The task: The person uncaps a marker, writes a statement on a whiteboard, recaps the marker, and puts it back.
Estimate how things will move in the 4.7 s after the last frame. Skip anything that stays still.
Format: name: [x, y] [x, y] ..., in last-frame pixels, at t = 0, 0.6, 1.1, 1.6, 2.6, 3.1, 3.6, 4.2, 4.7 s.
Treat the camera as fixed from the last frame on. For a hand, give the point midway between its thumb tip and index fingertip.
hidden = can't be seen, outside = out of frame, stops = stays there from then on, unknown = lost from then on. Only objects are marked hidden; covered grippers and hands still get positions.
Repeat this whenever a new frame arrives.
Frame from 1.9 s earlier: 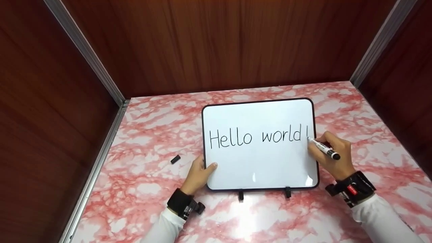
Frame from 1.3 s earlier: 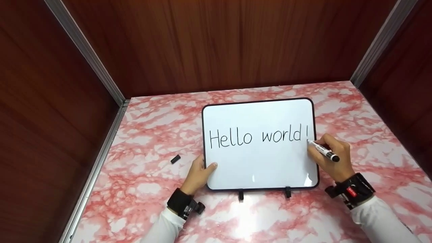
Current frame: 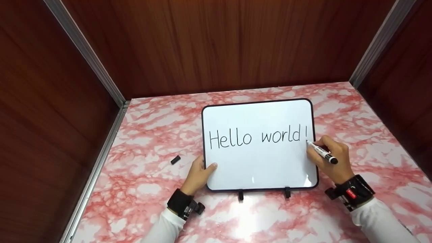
white marker with black end: [323, 153] [322, 155] [312, 160] [299, 167] [284, 177] [282, 179] [283, 179] [284, 175] [281, 173]
black marker cap: [175, 160] [175, 160] [175, 160] [175, 160] [177, 159] [176, 158] [177, 155] [206, 152] [237, 169]
left hand: [219, 157] [219, 157] [219, 157] [214, 160] [181, 155] [181, 159] [182, 155] [213, 152] [241, 169]
right hand: [316, 146] [314, 148] [305, 153] [290, 160] [275, 171] [273, 175] [272, 175] [274, 173] [276, 171]

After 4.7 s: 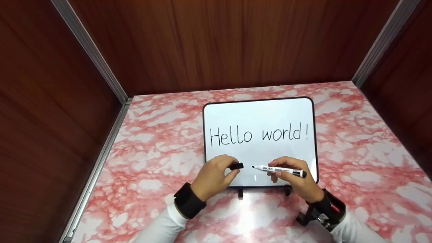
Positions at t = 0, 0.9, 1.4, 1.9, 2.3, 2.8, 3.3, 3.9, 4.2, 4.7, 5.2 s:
white marker with black end: [281, 170] [276, 173] [273, 174] [270, 175] [271, 177] [264, 178] [265, 180] [267, 181] [272, 178] [315, 146] [351, 142]
black marker cap: [237, 166] [249, 173] [247, 175] [247, 175] [250, 176] [251, 178] [254, 180] [253, 181] [253, 176] [296, 135] [347, 130]
left hand: [241, 166] [254, 173] [253, 175] [252, 175] [254, 174] [254, 176] [256, 176] [255, 178] [257, 174] [219, 150] [196, 148]
right hand: [275, 168] [276, 173] [273, 173] [271, 175] [268, 176] [265, 178] [267, 181] [267, 182] [271, 177] [315, 145] [353, 144]

